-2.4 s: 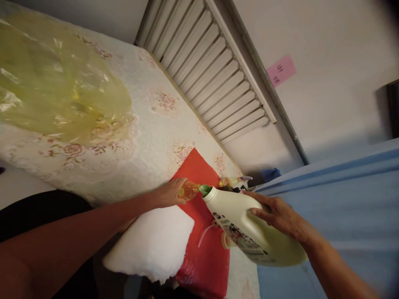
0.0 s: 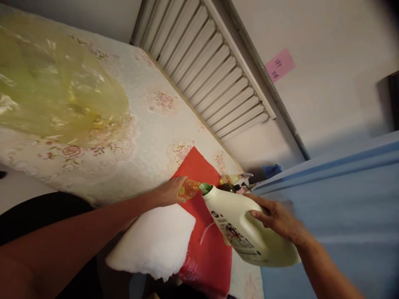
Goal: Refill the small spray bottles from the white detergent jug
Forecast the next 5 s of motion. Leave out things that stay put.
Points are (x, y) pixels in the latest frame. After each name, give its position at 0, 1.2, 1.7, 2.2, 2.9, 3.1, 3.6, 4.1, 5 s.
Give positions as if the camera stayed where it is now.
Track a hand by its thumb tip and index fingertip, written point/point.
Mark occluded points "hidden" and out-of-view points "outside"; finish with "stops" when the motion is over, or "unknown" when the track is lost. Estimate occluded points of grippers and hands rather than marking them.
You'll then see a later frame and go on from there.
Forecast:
white detergent jug: (248, 228) (231, 196) (221, 187) (212, 181) stops
small clear yellow bottle: (189, 189) (188, 187) (180, 161) (181, 163) (190, 203) (202, 230) (206, 234) (212, 232) hidden
grey spray head with tube: (211, 224) (211, 224) (211, 224) (211, 224) (211, 224) (243, 226) (287, 249) (383, 297) (288, 264)
left hand: (184, 199)/(189, 180) (182, 196)/(187, 179) (181, 171)/(178, 153) (182, 173)/(180, 155) (193, 215)/(191, 191) (202, 245)/(204, 216) (204, 251)/(208, 221) (210, 247)/(213, 220) unknown
right hand: (250, 211)/(242, 195) (249, 198)/(247, 203) (247, 195)/(236, 199) (236, 193)/(222, 194) (228, 217)/(225, 219) (221, 217)/(221, 217) unknown

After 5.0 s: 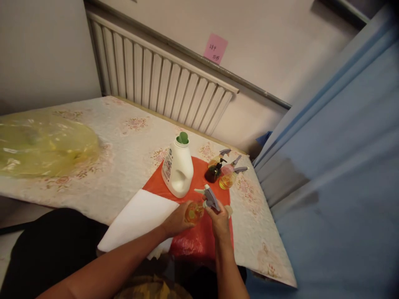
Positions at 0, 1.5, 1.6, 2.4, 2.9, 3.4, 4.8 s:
right hand: (205, 205)/(207, 197) (195, 208)/(197, 204) (196, 207)/(198, 205) (196, 206)/(199, 207) (201, 207)/(198, 205) (200, 211)/(199, 203) (207, 208)/(201, 204)

